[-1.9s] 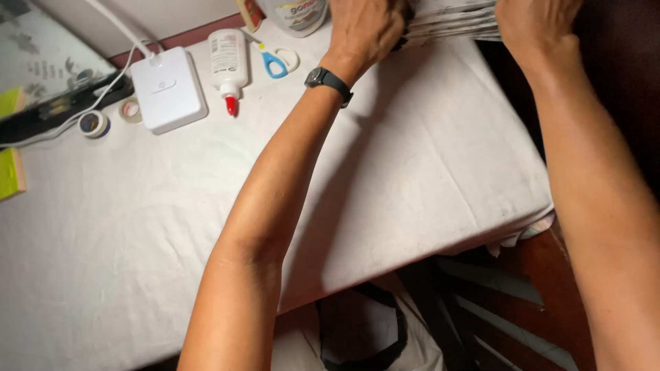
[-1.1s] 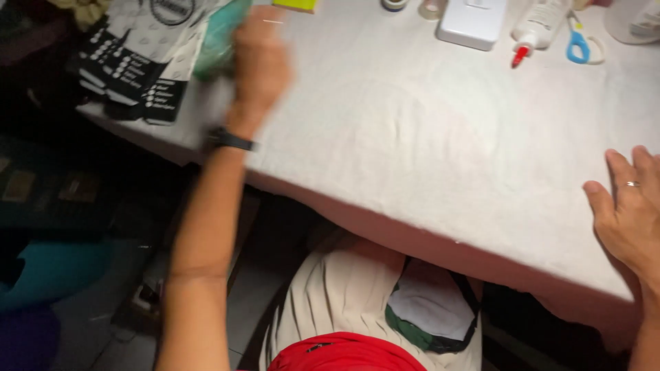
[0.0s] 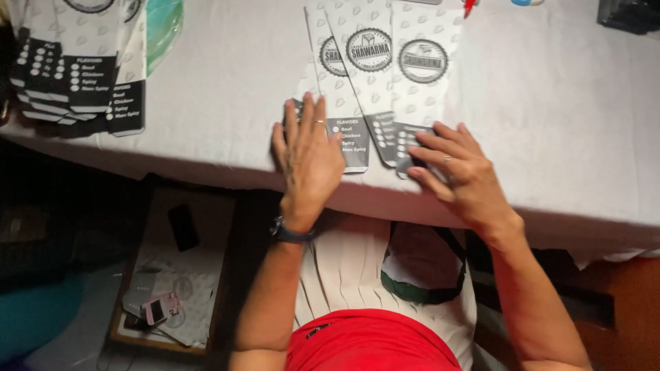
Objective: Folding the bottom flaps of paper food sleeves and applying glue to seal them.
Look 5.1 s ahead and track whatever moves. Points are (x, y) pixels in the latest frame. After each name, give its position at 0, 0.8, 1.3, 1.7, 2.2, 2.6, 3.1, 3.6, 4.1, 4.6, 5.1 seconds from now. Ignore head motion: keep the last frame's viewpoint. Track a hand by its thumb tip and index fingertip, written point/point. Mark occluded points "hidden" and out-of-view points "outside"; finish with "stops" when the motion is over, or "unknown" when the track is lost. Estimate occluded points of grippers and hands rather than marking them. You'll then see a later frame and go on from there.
shawarma paper sleeve: (423, 88) (478, 97) (484, 105) (480, 110) (518, 113) (638, 136) (646, 144) (646, 144) (646, 144) outside outside
shawarma paper sleeve: (375, 74) (375, 74) (375, 74) (375, 74) (379, 85) (436, 97) (451, 102) (470, 107) (472, 105) (616, 126) (659, 129)
left hand: (339, 141)/(321, 95) (413, 177)/(433, 152) (470, 197)/(466, 188) (457, 187)/(464, 182) (422, 181)/(434, 166) (443, 187)/(467, 171) (460, 203)/(458, 186) (462, 192)/(456, 188) (445, 192)/(462, 172) (567, 206)/(595, 188) (608, 209)/(637, 183)
right hand: (409, 173)/(408, 151) (474, 194)/(481, 179) (481, 195)/(485, 194) (484, 192)/(491, 190) (524, 195)/(520, 183) (650, 206)/(635, 187) (470, 199)/(473, 186) (475, 191)/(481, 192) (516, 193)/(512, 182) (654, 208)/outside outside

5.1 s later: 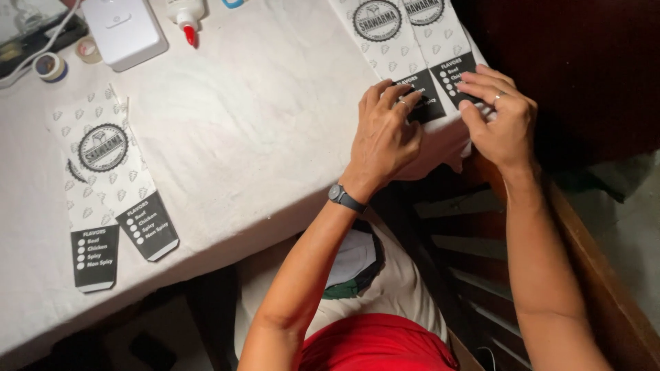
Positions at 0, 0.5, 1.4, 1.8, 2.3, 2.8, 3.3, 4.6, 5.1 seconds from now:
shawarma paper sleeve: (439, 39) (426, 50) stops
shawarma paper sleeve: (390, 46) (371, 70) (371, 70) (371, 70) (371, 70) (371, 70) (390, 62) (325, 88) (325, 88)
shawarma paper sleeve: (119, 172) (117, 169) (215, 132) (214, 130) (213, 131) (217, 129) (304, 87) (315, 89) (315, 89)
shawarma paper sleeve: (88, 200) (88, 200) (88, 200) (88, 200) (88, 200) (88, 200) (88, 200) (155, 167) (213, 143)
left hand: (416, 126)/(418, 92) (181, 227)/(169, 184) (266, 216)/(251, 197) (269, 215)/(257, 202) (259, 203)/(255, 202) (255, 206)/(253, 198) (328, 173)/(342, 140) (254, 219)/(203, 195) (268, 225)/(256, 204)
right hand: (467, 99)/(459, 85) (470, 115)/(466, 103) (257, 225)/(248, 208) (270, 210)/(269, 201) (271, 198)/(277, 198) (280, 195)/(274, 191) (418, 120)/(414, 107) (309, 174)/(300, 164) (269, 227)/(259, 205)

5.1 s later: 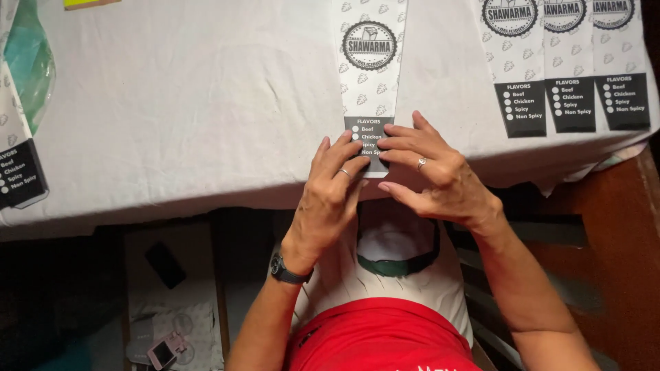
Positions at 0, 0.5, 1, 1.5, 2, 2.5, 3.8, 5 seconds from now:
shawarma paper sleeve: (369, 78) (369, 73) (370, 75) (362, 73) (437, 60) (437, 60) (442, 67) (448, 66)
shawarma paper sleeve: hidden hidden hidden hidden outside (313, 77) (378, 72) (382, 68)
shawarma paper sleeve: hidden hidden hidden hidden hidden (262, 79) (286, 79) (286, 79)
left hand: (370, 183)/(371, 157) (383, 173)/(378, 154) (375, 158)/(374, 151) (325, 163)/(341, 141) (7, 148)/outside (349, 128)/(290, 95) (364, 166)/(354, 151) (383, 162)/(391, 138)
right hand: (380, 184)/(380, 158) (392, 167)/(394, 162) (395, 158)/(402, 156) (394, 154)/(389, 153) (461, 139)/(450, 131) (470, 140)/(445, 125) (396, 167)/(397, 153) (446, 144)/(446, 132)

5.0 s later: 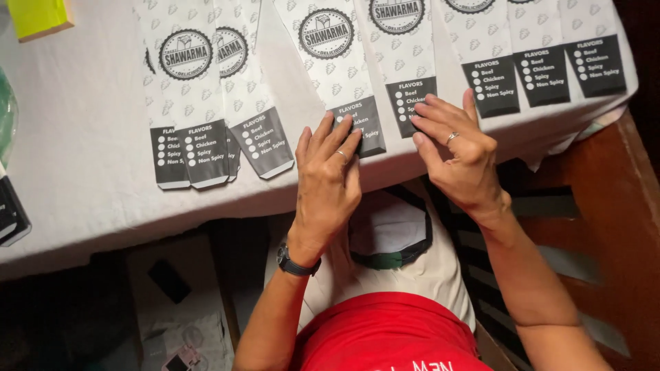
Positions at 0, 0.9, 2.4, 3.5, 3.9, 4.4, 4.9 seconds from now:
shawarma paper sleeve: (404, 52) (428, 53) stops
shawarma paper sleeve: (336, 62) (375, 59) (380, 63) stops
shawarma paper sleeve: (247, 82) (246, 85) (334, 72) (334, 68) (340, 69) (334, 74) (334, 74)
shawarma paper sleeve: (193, 87) (193, 87) (193, 87) (251, 97) (289, 77) (281, 78) (282, 84)
left hand: (355, 157)/(359, 131) (290, 159)/(290, 127) (350, 152)/(343, 147) (287, 154)/(267, 118) (328, 130)/(307, 96) (320, 133)/(299, 111) (306, 175)/(298, 169)
right hand: (414, 132)/(413, 119) (398, 137)/(396, 129) (363, 150)/(369, 149) (374, 153)/(359, 147) (375, 154)/(361, 148) (370, 159)/(352, 147) (319, 172)/(321, 168)

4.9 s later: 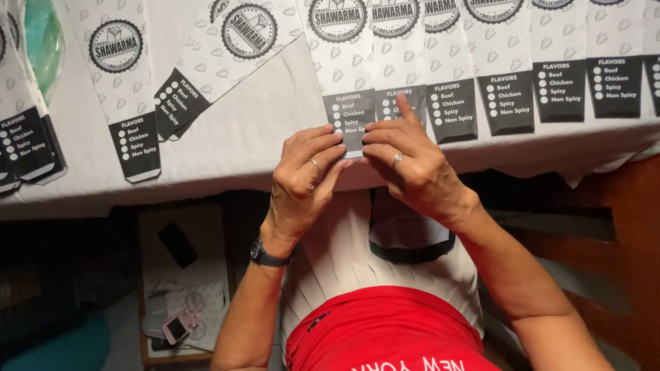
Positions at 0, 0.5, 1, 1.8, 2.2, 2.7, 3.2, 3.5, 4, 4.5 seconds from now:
shawarma paper sleeve: (225, 58) (225, 58) (170, 57) (289, 63) (290, 63) (290, 71) (294, 73) (293, 62) stops
shawarma paper sleeve: (209, 33) (209, 33) (209, 33) (209, 33) (209, 33) (209, 33) (209, 33) (187, 53) (217, 68) (230, 77)
left hand: (350, 157)/(344, 150) (337, 147)/(342, 139) (191, 107)/(166, 76) (317, 112)/(302, 80) (302, 138)/(295, 128) (300, 164)/(295, 155) (291, 154)/(294, 148) (213, 111)/(195, 86) (241, 135)/(248, 109) (261, 140)/(264, 117)
right hand: (365, 156)/(368, 152) (368, 143)/(368, 144) (370, 144)/(364, 143) (386, 147)/(355, 138) (358, 153)/(338, 143) (317, 159)/(319, 156) (323, 148)/(324, 151) (328, 149)/(317, 146) (336, 148)/(309, 146) (332, 150)/(307, 144)

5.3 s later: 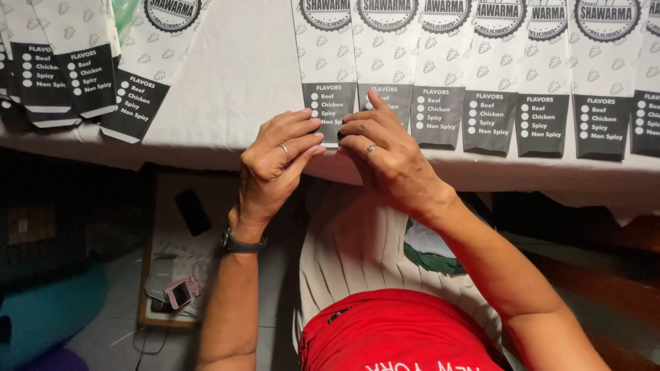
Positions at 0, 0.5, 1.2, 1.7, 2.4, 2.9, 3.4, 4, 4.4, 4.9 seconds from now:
shawarma paper sleeve: (158, 49) (158, 49) (279, 38) (275, 46) (274, 53) (276, 46) (276, 45) (275, 53) stops
shawarma paper sleeve: hidden hidden hidden hidden (73, 39) (73, 39) (208, 50) (216, 53) (219, 57) (220, 60)
left hand: (322, 144)/(322, 137) (296, 132)/(313, 111) (279, 87)/(274, 63) (282, 101)/(269, 78) (267, 141)/(265, 137) (189, 99)/(201, 92) (245, 116)/(215, 78) (251, 139)/(212, 87) (222, 140)/(219, 127) (214, 126)/(216, 125)
right hand: (344, 141)/(346, 143) (354, 134)/(345, 133) (361, 134)/(333, 132) (359, 139)/(333, 131) (284, 140)/(290, 143) (298, 133)/(292, 134) (298, 131)/(286, 132) (288, 131)/(272, 126) (234, 141)/(241, 138) (243, 125)/(246, 132)

